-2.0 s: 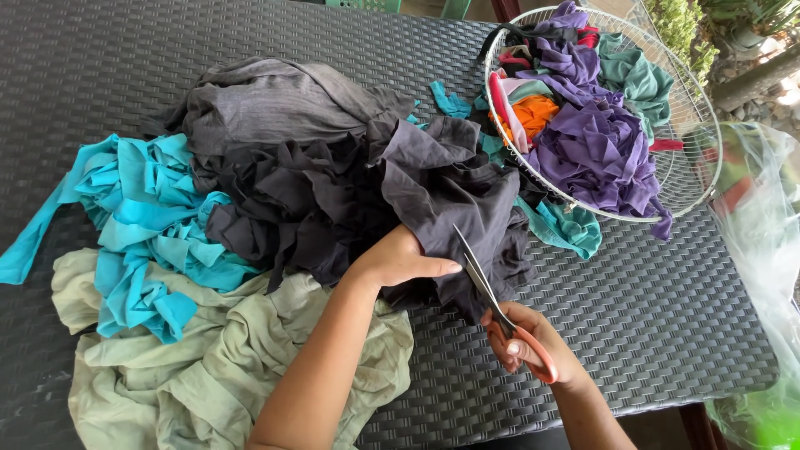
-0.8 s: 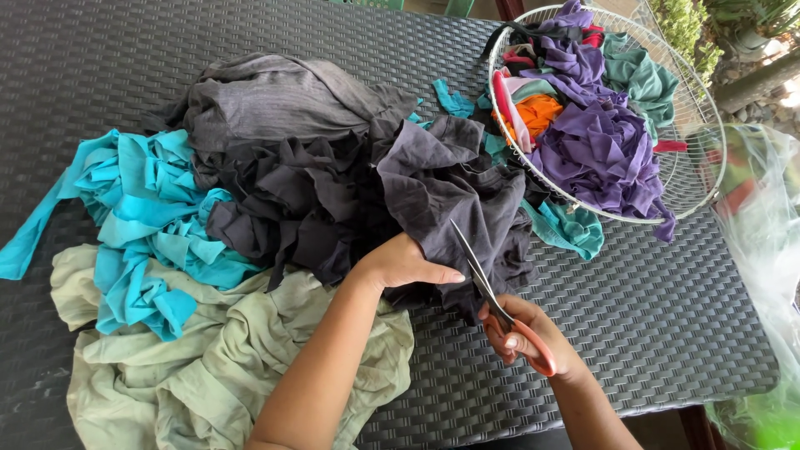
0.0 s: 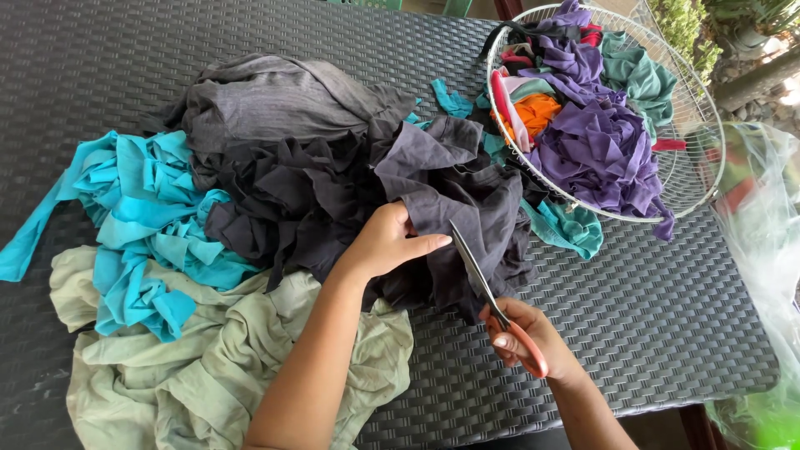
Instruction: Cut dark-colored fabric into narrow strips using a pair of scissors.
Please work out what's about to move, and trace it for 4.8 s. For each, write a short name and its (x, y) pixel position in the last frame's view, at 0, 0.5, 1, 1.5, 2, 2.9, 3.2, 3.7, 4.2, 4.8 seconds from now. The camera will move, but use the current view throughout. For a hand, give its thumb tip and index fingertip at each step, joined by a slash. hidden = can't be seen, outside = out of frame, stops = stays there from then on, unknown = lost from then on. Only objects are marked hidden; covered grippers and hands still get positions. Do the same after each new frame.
left hand: (445, 244)/(445, 228) (450, 259)/(456, 209) (456, 263)/(457, 200) (460, 269)/(459, 202) (455, 245)/(456, 215) (462, 265)/(460, 208) (448, 238)/(452, 217) (452, 263)/(454, 225) (454, 272)/(457, 219) (461, 283)/(465, 226)
right hand: (497, 338)/(483, 318) (507, 334)/(479, 311) (496, 325)/(470, 305) (495, 330)/(475, 311) (494, 338)/(480, 323) (491, 329)/(473, 313) (486, 337)/(475, 321) (496, 336)/(472, 316) (491, 336)/(473, 320) (494, 328)/(467, 312)

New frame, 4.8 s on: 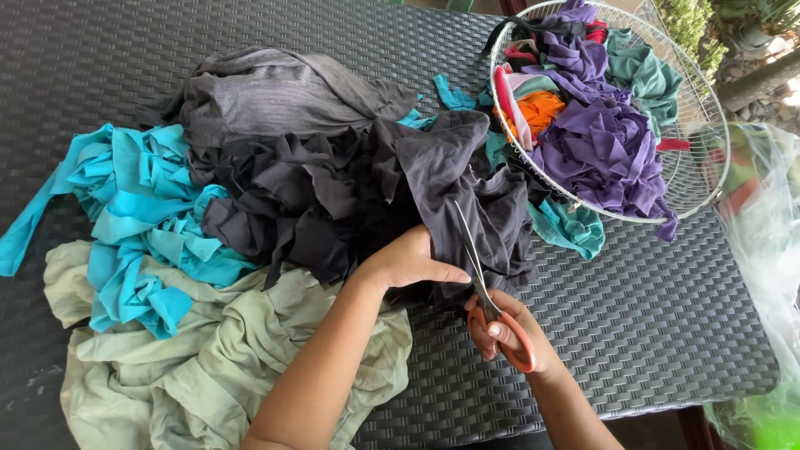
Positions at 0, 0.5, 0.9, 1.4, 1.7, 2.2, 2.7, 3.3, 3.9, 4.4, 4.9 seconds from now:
left hand: (463, 281)/(467, 223) (449, 254)/(454, 220) (451, 259)/(457, 208) (448, 260)/(448, 196) (449, 230)/(450, 214) (426, 197)/(433, 212) (446, 242)/(446, 192) (448, 245)/(440, 180) (454, 249)/(446, 183) (453, 251)/(444, 182) (451, 232)/(453, 211)
right hand: (495, 326)/(468, 310) (489, 330)/(468, 312) (497, 327)/(467, 309) (491, 332)/(471, 314) (479, 338)/(469, 320) (487, 342)/(472, 317) (485, 325)/(465, 303) (488, 322)/(461, 298) (486, 319)/(462, 296) (488, 319)/(469, 299) (486, 335)/(476, 317)

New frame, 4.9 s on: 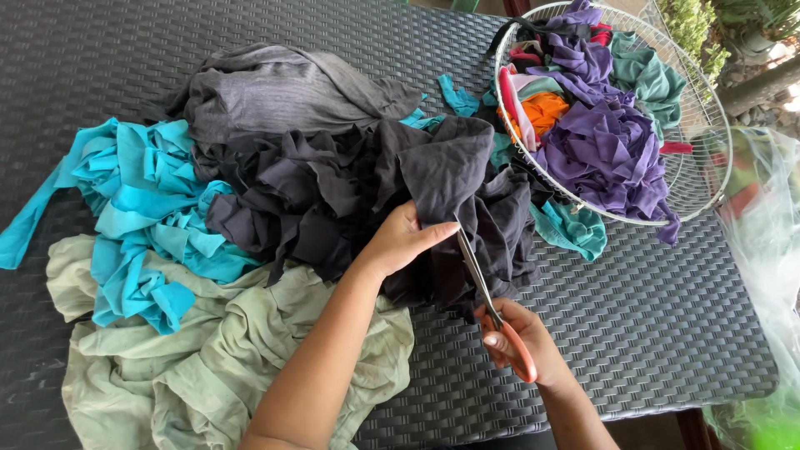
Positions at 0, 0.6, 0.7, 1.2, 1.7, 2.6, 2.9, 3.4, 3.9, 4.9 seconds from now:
orange-handled scissors: (490, 307) (489, 293) (486, 291) (489, 289) (491, 305) (486, 296) (487, 289) (489, 289) (490, 303) (486, 294)
left hand: (454, 231)/(456, 210) (459, 239)/(458, 191) (459, 239)/(458, 190) (460, 243)/(457, 192) (461, 235)/(458, 199) (463, 248)/(458, 196) (466, 258)/(459, 188) (468, 263)/(461, 190) (457, 226)/(458, 207) (456, 252)/(453, 201)
right hand: (487, 335)/(477, 317) (493, 320)/(470, 298) (491, 319)/(465, 296) (492, 317)/(471, 295) (491, 335)/(477, 316) (490, 324)/(468, 303) (498, 318)/(468, 295) (495, 317)/(473, 297) (487, 327)/(476, 312) (489, 321)/(472, 303)

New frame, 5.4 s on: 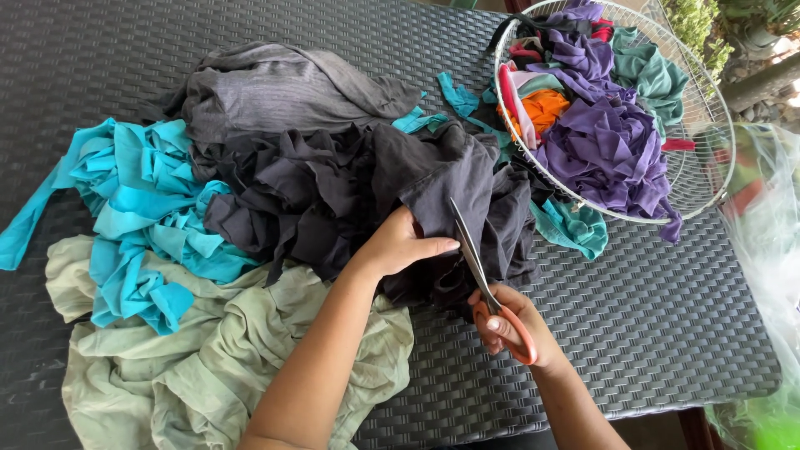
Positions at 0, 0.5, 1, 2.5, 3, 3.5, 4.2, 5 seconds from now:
orange-handled scissors: (486, 294) (481, 291) (488, 287) (510, 293) (508, 276) (501, 270) (515, 264) (510, 233)
left hand: (453, 245)/(452, 197) (447, 272)/(452, 215) (440, 215)/(443, 200) (423, 252)/(443, 204) (420, 260)/(442, 216) (421, 267)/(443, 222) (417, 282)/(446, 237) (412, 250)/(423, 211)
right hand: (493, 321)/(472, 305) (485, 325)/(465, 298) (484, 313)/(473, 297) (517, 328)/(499, 303) (514, 312)/(498, 289) (508, 302)/(491, 283) (529, 302)/(508, 278) (517, 274)/(508, 241)

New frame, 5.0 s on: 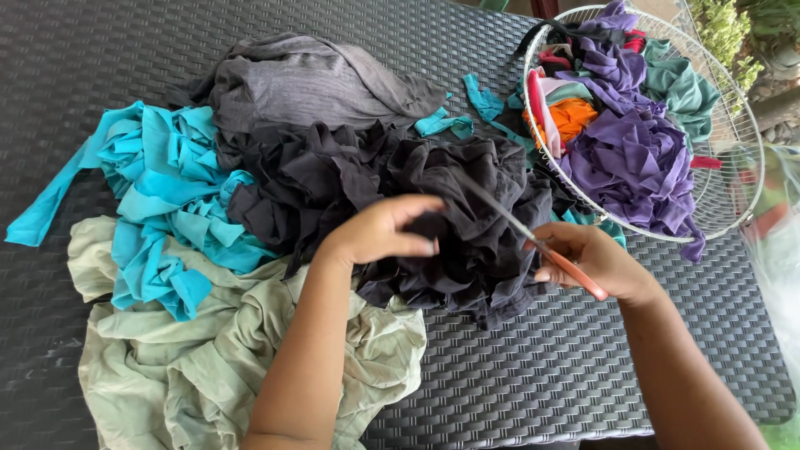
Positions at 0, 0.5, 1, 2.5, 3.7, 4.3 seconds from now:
orange-handled scissors: (531, 238) (515, 234) (533, 235) (588, 223) (505, 118) (497, 243)
dark charcoal fabric piece: (478, 204) (478, 204) (478, 204) (487, 252) (486, 255) (475, 229)
dark charcoal fabric strip: (444, 265) (458, 259) (369, 194) hidden hidden hidden
left hand: (431, 250)/(445, 210) (478, 290)/(460, 238) (345, 159)/(354, 155) (441, 192)/(466, 205) (467, 222)/(478, 223) (465, 207)/(491, 215)
right hand: (536, 280)/(528, 246) (510, 261)/(511, 239) (521, 261)/(520, 238) (562, 260)/(572, 215) (484, 163)/(505, 117) (469, 267)/(504, 239)

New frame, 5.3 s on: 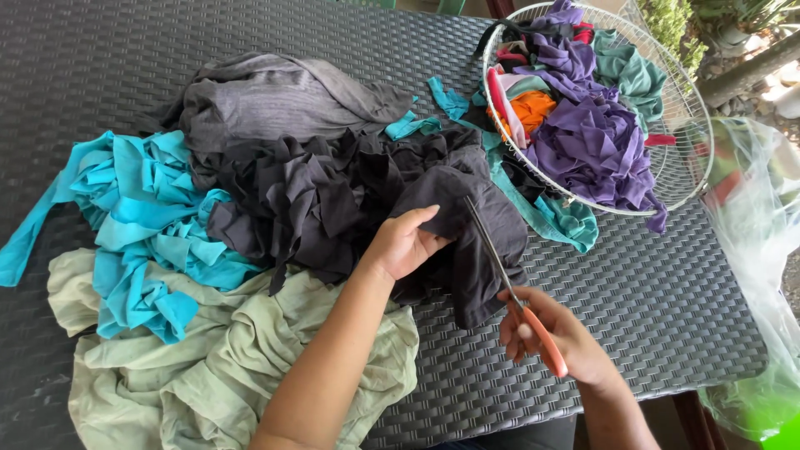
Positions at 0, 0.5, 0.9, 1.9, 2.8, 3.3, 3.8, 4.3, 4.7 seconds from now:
orange-handled scissors: (514, 297) (471, 310) (460, 305) (466, 271) (509, 286) (510, 277) (517, 282) (517, 283) (521, 288)
left hand: (435, 208)/(454, 203) (428, 215)/(434, 214) (431, 219)/(439, 211) (453, 242)/(459, 247) (448, 227)/(447, 197) (439, 252)/(445, 229) (438, 253)/(446, 224) (444, 265)/(454, 236) (446, 270)/(456, 244)
right hand: (519, 326)/(501, 296) (497, 335)/(455, 320) (483, 335)/(443, 318) (491, 295)/(444, 282) (528, 300)/(492, 294) (540, 305)/(500, 286) (545, 309)/(510, 295) (550, 308)/(509, 295) (552, 314)/(512, 299)

